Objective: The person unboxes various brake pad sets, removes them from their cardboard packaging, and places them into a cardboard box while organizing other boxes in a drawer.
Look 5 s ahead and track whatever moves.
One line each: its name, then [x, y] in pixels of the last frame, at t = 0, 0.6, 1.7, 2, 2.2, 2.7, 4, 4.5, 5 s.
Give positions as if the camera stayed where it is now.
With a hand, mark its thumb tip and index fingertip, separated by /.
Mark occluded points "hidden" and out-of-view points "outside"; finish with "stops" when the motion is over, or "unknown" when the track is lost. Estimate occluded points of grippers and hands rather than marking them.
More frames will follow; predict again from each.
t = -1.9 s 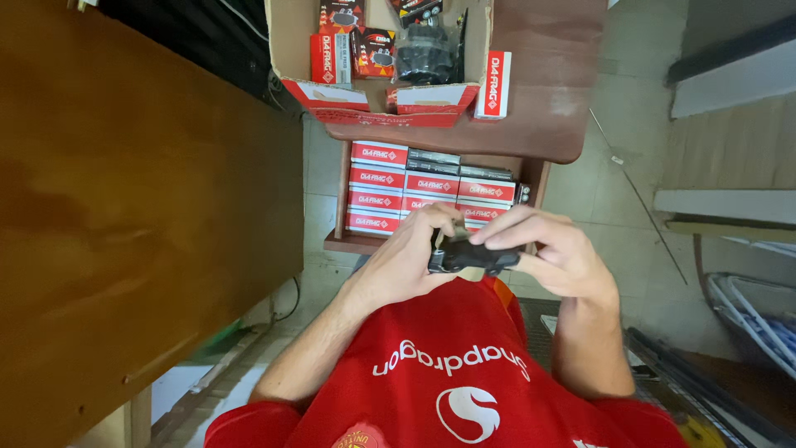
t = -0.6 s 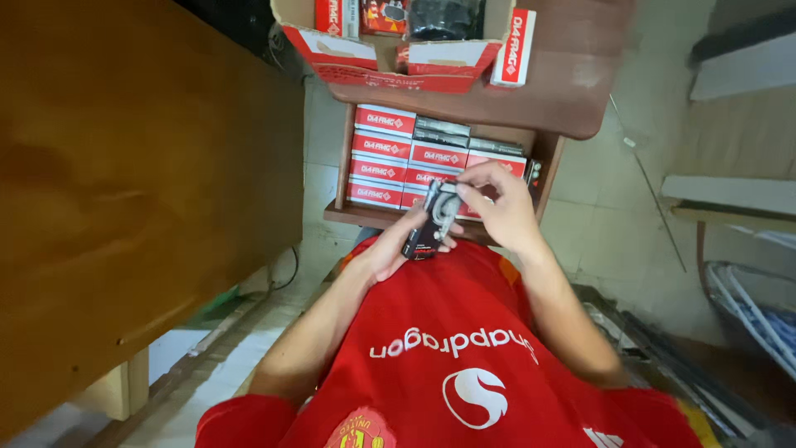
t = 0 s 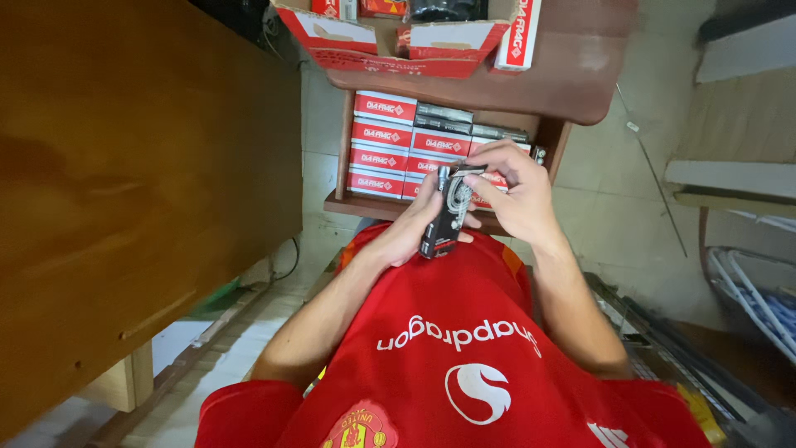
black brake pad carton with disc picture: [448, 212] [471, 233] [447, 222] [453, 215] [451, 219] [454, 229] [444, 226] stops
left hand: [437, 191]/[455, 170] [481, 263]/[482, 202] [455, 243]/[433, 220] [457, 247]/[431, 222] [461, 252]/[435, 227] [465, 256]/[441, 228] [444, 210]/[453, 184] [450, 214]/[453, 190] [457, 217]/[457, 187]
right hand: [466, 179]/[469, 159] [477, 262]/[493, 228] [450, 232]/[461, 191] [458, 235]/[466, 193] [456, 232]/[456, 201] [457, 238]/[455, 212] [455, 204]/[457, 191] [463, 200]/[466, 198] [453, 205]/[450, 188]

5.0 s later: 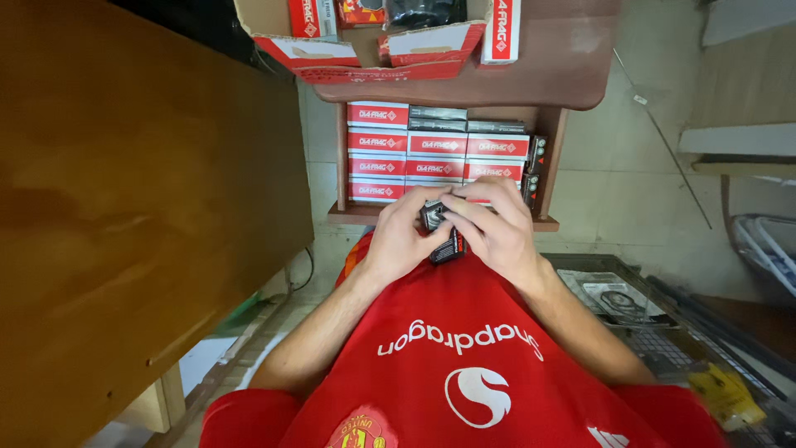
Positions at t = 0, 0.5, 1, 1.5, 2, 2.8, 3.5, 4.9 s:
black brake pad carton with disc picture: [442, 230] [445, 229] [446, 228] [456, 221] stops
left hand: [455, 222]/[452, 193] [456, 224]/[454, 187] [456, 228]/[448, 178] [456, 213]/[455, 178] [459, 221]/[457, 172] [457, 220]/[462, 178] [456, 224]/[460, 184] [460, 225]/[465, 184]
right hand: [449, 212]/[443, 196] [451, 213]/[447, 204] [449, 207]/[449, 196] [467, 194]/[465, 179] [465, 185]/[461, 181] [462, 196]/[461, 193] [466, 204]/[467, 208] [470, 200]/[476, 192]

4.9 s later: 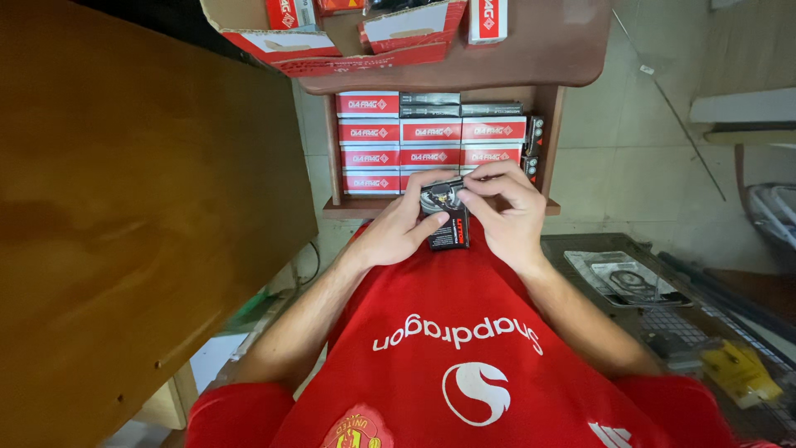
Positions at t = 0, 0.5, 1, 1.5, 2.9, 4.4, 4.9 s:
black brake pad carton with disc picture: [445, 214] [448, 214] [448, 220] [448, 216] [445, 191] [444, 191] [468, 174]
left hand: [450, 216]/[454, 173] [454, 217]/[456, 174] [454, 221]/[457, 182] [456, 217]/[456, 177] [452, 197]/[443, 181] [438, 211]/[426, 182] [460, 189]/[454, 156]
right hand: [460, 190]/[466, 181] [457, 193]/[465, 173] [459, 197]/[459, 181] [453, 201]/[450, 201] [455, 193]/[456, 159] [477, 191]/[472, 166] [488, 178]/[485, 162]

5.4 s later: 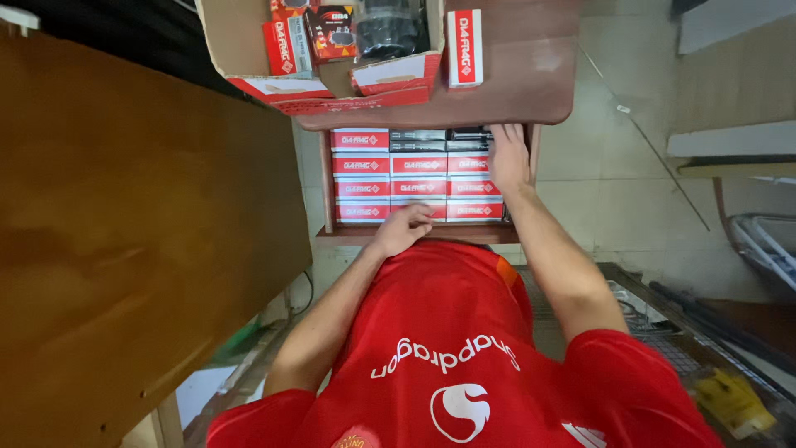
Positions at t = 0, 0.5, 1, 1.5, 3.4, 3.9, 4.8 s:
black brake pad carton with disc picture: hidden hidden outside outside outside [376, 20] outside
left hand: [432, 229]/[435, 215] [456, 259]/[440, 265] [407, 255]/[410, 248] [359, 232]/[365, 228] [468, 145]/[482, 163] unknown
right hand: [492, 142]/[484, 124] [464, 149]/[467, 118] [445, 174]/[445, 166] [410, 82]/[403, 72] outside [361, 11]/outside outside

